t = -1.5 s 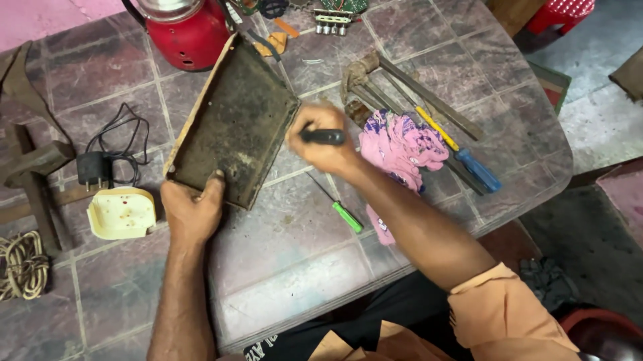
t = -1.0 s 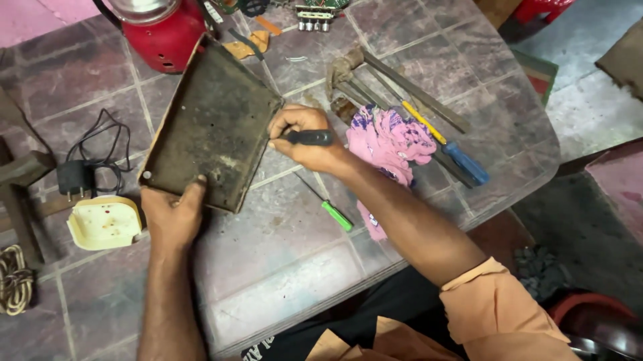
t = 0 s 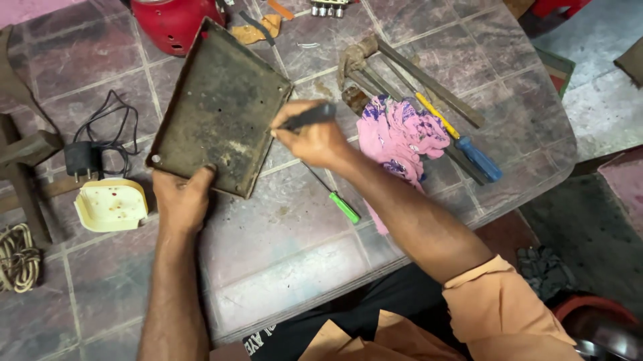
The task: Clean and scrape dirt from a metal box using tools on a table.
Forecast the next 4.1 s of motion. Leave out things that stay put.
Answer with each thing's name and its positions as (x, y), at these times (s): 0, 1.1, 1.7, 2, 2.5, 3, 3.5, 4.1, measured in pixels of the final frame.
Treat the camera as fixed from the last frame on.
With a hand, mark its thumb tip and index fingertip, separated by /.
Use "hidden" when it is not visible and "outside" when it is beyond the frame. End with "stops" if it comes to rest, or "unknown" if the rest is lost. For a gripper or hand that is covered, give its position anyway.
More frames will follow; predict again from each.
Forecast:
rusty metal box tray: (220, 110) (224, 114) (242, 119) (254, 121) (254, 122) (247, 117) stops
black-handled screwdriver: (298, 120) (308, 114) (328, 100) (310, 63) (290, 63) (269, 82) (267, 81) (265, 85)
left hand: (207, 168)/(195, 148) (207, 166)/(195, 147) (216, 170)/(211, 141) (222, 161)/(198, 125) (220, 155)/(190, 118) stops
right hand: (275, 133)/(277, 130) (281, 134)/(281, 127) (327, 74)/(313, 84) (287, 51)/(293, 51) (300, 3)/(291, 71) (248, 45)/(268, 90) stops

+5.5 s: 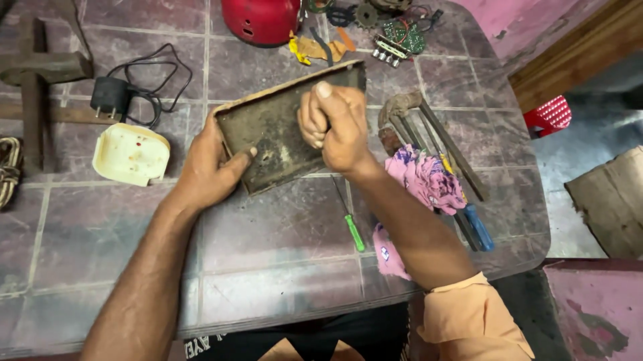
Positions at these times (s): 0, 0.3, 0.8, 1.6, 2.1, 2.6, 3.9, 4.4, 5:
black-handled screwdriver: (327, 121) (331, 122) (326, 123) (326, 128) (320, 132) (319, 133) (318, 130) (312, 134) (319, 133)
right hand: (326, 84)/(326, 127) (329, 83)/(330, 124) (324, 85)/(324, 125) (326, 91)/(324, 132) (320, 94)/(319, 135) (319, 97)/(318, 137) (317, 95)/(318, 133) (310, 99)/(311, 138) (321, 98)/(318, 139)

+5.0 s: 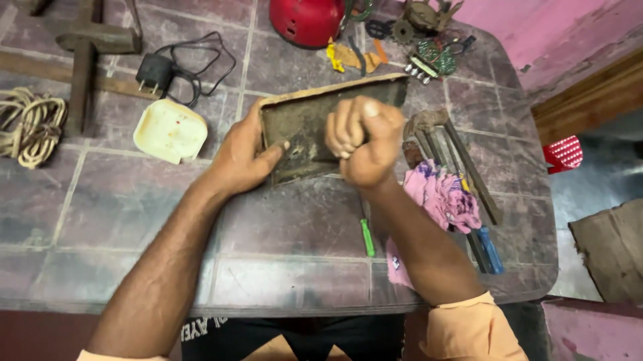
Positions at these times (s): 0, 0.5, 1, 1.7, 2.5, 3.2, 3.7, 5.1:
rusty metal box tray: (325, 127) (324, 126) (328, 126) (332, 126) (328, 124) (350, 143) (350, 142) (343, 133)
black-handled screwdriver: (365, 135) (358, 139) (356, 141) (342, 144) (301, 162) (377, 205) (364, 210) (378, 201)
left hand: (281, 146)/(276, 102) (281, 147)/(275, 104) (282, 147)/(280, 104) (284, 148)/(277, 102) (287, 149)/(275, 100) (298, 156)/(299, 121) (298, 155)/(301, 120) (297, 149)/(290, 125)
right hand: (374, 102)/(361, 141) (366, 109)/(353, 145) (362, 110)/(350, 146) (346, 113)/(340, 150) (269, 166)/(283, 164) (357, 193)/(355, 194) (341, 196)/(342, 194) (352, 187)/(353, 185)

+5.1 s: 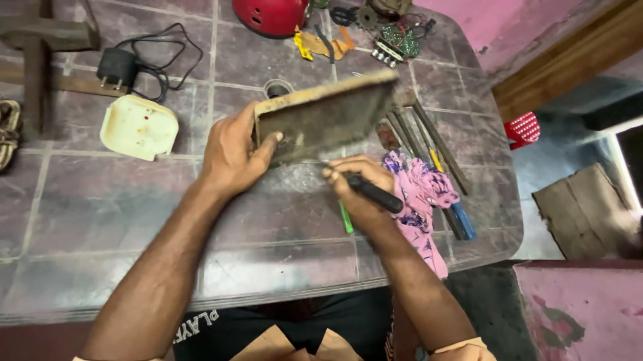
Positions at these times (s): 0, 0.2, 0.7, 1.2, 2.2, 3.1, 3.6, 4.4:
rusty metal box tray: (321, 119) (306, 101) (316, 101) stops
black-handled screwdriver: (360, 185) (389, 168) (361, 86) (355, 90) (334, 107) (347, 103) (363, 90) (344, 114)
right hand: (334, 172)/(334, 170) (368, 156)/(370, 154) (332, 111)/(339, 107) (339, 113)/(339, 107) (318, 136)/(319, 130) (324, 130)/(325, 126) (335, 118)/(335, 114) (312, 140)/(313, 137)

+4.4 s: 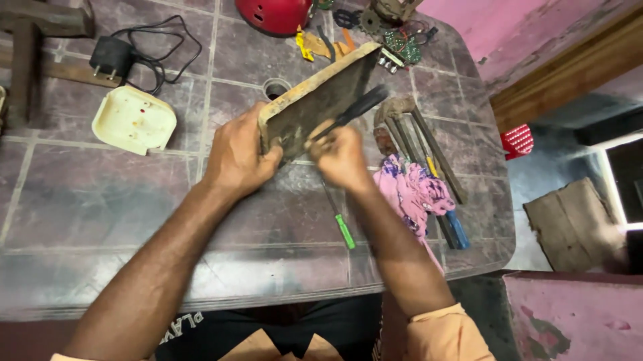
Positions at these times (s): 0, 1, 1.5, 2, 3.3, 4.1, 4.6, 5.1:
rusty metal box tray: (318, 104) (319, 104) (318, 103) (303, 103) (296, 99) (294, 98) (293, 97) (290, 110)
black-handled screwdriver: (347, 116) (349, 122) (355, 116) (393, 109) (367, 123) (382, 115) (362, 131) (377, 116)
left hand: (277, 144)/(275, 114) (277, 143)/(274, 110) (276, 143)/(273, 111) (268, 136)/(259, 106) (265, 127)/(255, 103) (262, 127)/(252, 101) (262, 125)/(252, 101) (256, 128)/(253, 100)
right hand: (313, 142)/(315, 139) (315, 148)/(316, 144) (315, 142)/(315, 141) (349, 130)/(362, 109) (358, 115)/(353, 121) (371, 98)/(367, 115) (352, 114)/(350, 129) (379, 93)/(374, 104)

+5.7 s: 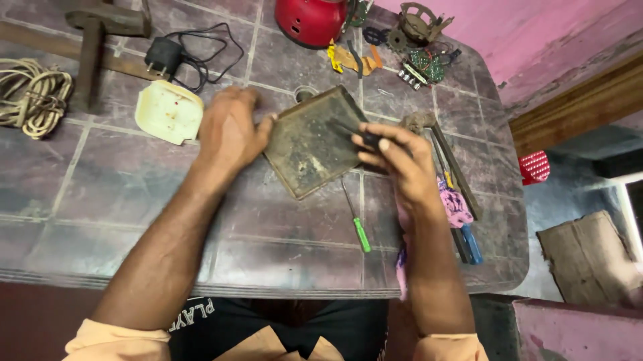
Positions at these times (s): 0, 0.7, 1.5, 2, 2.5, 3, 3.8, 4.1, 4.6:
rusty metal box tray: (314, 141) (313, 143) (306, 146) (307, 143) (304, 141) (310, 143) (307, 135) (303, 133) (303, 132)
black-handled screwdriver: (372, 141) (349, 205) (355, 204) (348, 209) (342, 178) (348, 181) (338, 186) (338, 176) (336, 155)
left hand: (270, 116)/(259, 103) (304, 183)/(302, 133) (307, 204)/(293, 136) (306, 204)/(292, 136) (302, 200)/(291, 131) (306, 199)/(295, 130) (308, 189)/(291, 124) stops
right hand: (385, 140)/(369, 128) (368, 226)/(356, 202) (360, 216)/(359, 198) (355, 233)/(349, 204) (347, 208)/(344, 177) (355, 206)/(353, 182) (348, 214)/(331, 170) (349, 194)/(342, 176) (347, 179)/(340, 164)

